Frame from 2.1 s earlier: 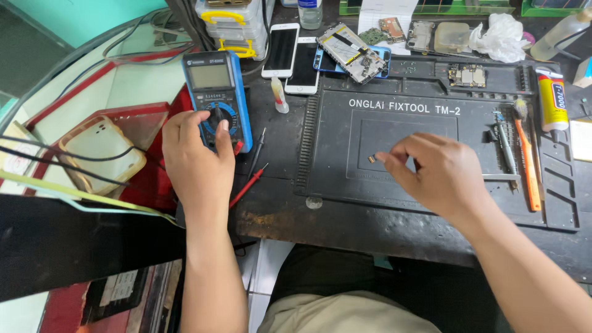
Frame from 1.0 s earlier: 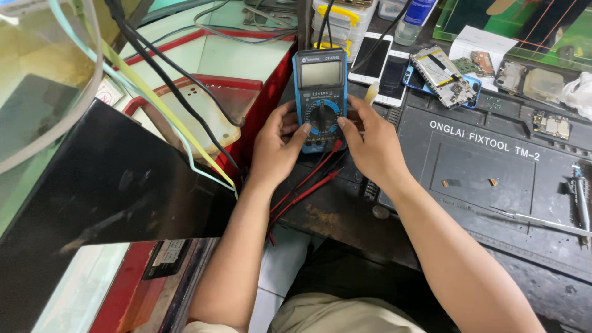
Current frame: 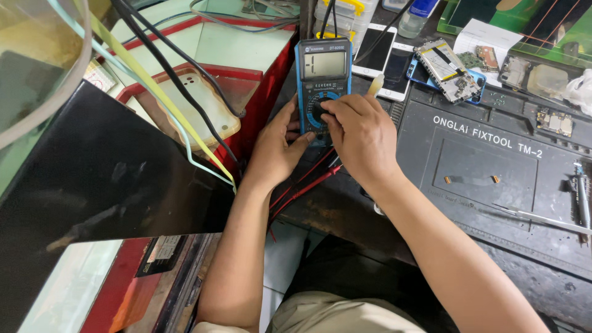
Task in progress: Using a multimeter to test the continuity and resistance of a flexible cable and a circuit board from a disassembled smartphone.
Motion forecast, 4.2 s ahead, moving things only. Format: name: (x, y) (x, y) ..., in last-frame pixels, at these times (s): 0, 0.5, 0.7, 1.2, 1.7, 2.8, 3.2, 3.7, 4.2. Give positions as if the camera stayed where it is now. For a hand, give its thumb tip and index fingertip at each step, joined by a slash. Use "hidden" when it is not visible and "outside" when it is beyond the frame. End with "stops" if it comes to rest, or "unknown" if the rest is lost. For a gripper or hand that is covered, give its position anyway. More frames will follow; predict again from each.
red test probe: (315, 182) (315, 182) (315, 182) (315, 182) (310, 188) (442, 273) (443, 232) (525, 228) (477, 132)
black test probe: (328, 163) (328, 163) (328, 163) (328, 163) (328, 163) (345, 207) (335, 203) (347, 124) (433, 195)
left hand: (316, 135)/(297, 95) (313, 136)/(298, 95) (312, 137)/(296, 95) (312, 136)/(295, 98) (312, 143)/(278, 100) (352, 219)/(356, 220) (334, 214)/(344, 201) (376, 161)/(345, 177) (415, 177)/(448, 170)
right hand: (327, 111)/(326, 105) (323, 107)/(326, 110) (322, 110)/(324, 110) (330, 109)/(328, 113) (329, 183)/(329, 179) (434, 258)/(449, 264) (463, 241)/(450, 220) (530, 251)/(551, 253) (493, 174)/(453, 130)

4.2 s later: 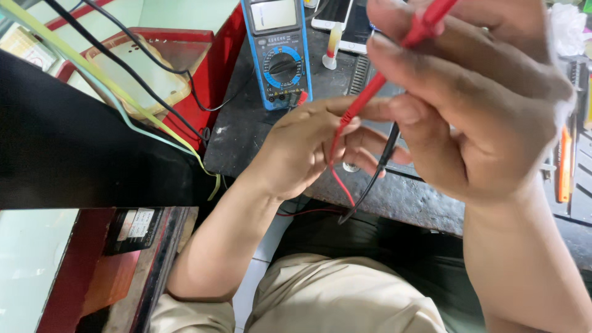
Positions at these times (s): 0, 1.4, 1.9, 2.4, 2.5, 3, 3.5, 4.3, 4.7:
red test probe: (398, 54) hidden hidden hidden (484, 151) (344, 147) (340, 163) hidden hidden
black test probe: (390, 143) hidden hidden (66, 246) (278, 171) (321, 158) (320, 159) (315, 161) (315, 161)
left hand: (362, 121)/(397, 112) outside unknown

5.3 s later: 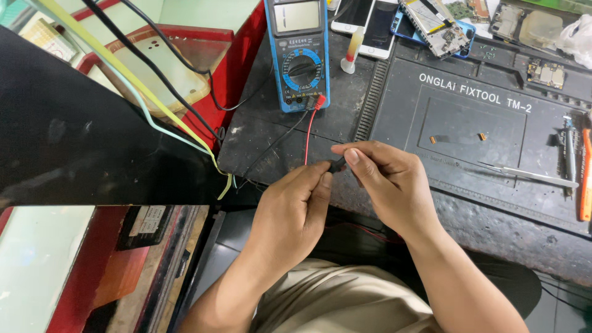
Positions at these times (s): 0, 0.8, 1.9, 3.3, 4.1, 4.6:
red test probe: hidden (371, 148) (353, 155) (484, 126) (494, 118) (534, 115)
black test probe: (335, 166) (329, 165) (329, 164) (478, 65) (448, 48) (465, 26)
black flex cable with gold connectors: (457, 139) (457, 139) (457, 139) (457, 139) (455, 125) (458, 127)
left hand: (328, 179)/(329, 166) (320, 178)/(336, 166) (321, 177)/(330, 161) (520, 59)/(520, 64) (469, 41)/(466, 57) (493, 16)/(478, 51)
right hand: (349, 153)/(333, 153) (380, 142)/(360, 129) (360, 164)/(364, 158) (452, 137)/(474, 129) (451, 128)/(479, 116) (488, 114)/(516, 117)

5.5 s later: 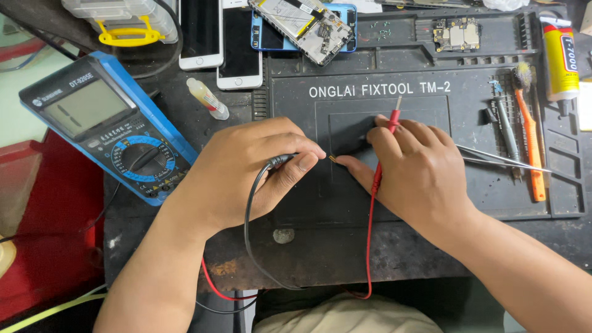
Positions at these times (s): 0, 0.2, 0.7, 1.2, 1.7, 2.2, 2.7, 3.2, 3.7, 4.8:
red test probe: (386, 146) (385, 145) (374, 145) (365, 161) (383, 159) (389, 181) (382, 183) (372, 172) (405, 180) (413, 195)
black test probe: (285, 159) (287, 159) (283, 160) (272, 158) (285, 164) (289, 163) (289, 163) (289, 164) (311, 169) (315, 159)
black flex cable with gold connectors: (353, 145) (344, 146) (345, 151) (339, 148) (346, 151) (346, 153) (346, 153) (341, 156) (360, 157) (366, 153)
left hand: (314, 156)/(319, 159) (313, 159)/(319, 165) (307, 157)/(312, 165) (297, 151)/(308, 164) (309, 164)/(320, 175) (306, 167)/(310, 181) (308, 166)/(316, 178) (306, 166)/(317, 178) (327, 175)/(324, 178) (329, 161)/(326, 165)
right hand: (339, 156)/(381, 146) (344, 157)/(365, 132) (331, 166)/(353, 136) (349, 174)/(341, 168) (358, 171)/(356, 163) (363, 178)/(361, 174) (355, 182)/(356, 177) (344, 181)/(346, 174) (390, 200)/(373, 180) (383, 192)/(391, 190)

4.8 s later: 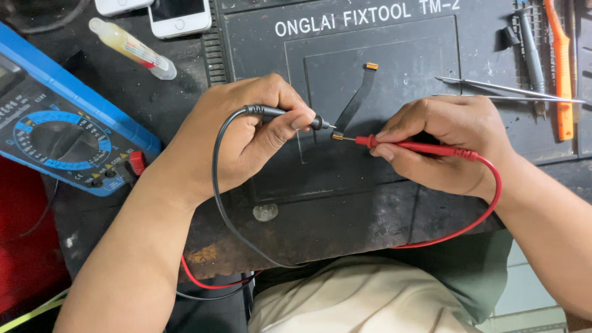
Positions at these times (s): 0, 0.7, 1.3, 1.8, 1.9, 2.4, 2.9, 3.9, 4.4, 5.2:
red test probe: (414, 147) (404, 145) (402, 145) (402, 145) (403, 145) (403, 145) (404, 144) (406, 146) stops
right hand: (377, 148)/(387, 144) (370, 148)/(376, 140) (367, 149)/(375, 140) (368, 147)/(375, 142) (369, 147)/(376, 142) (370, 146)/(375, 142) (369, 145)/(378, 142) (372, 149)/(381, 143) (374, 147)/(378, 143) (373, 147)/(384, 145)

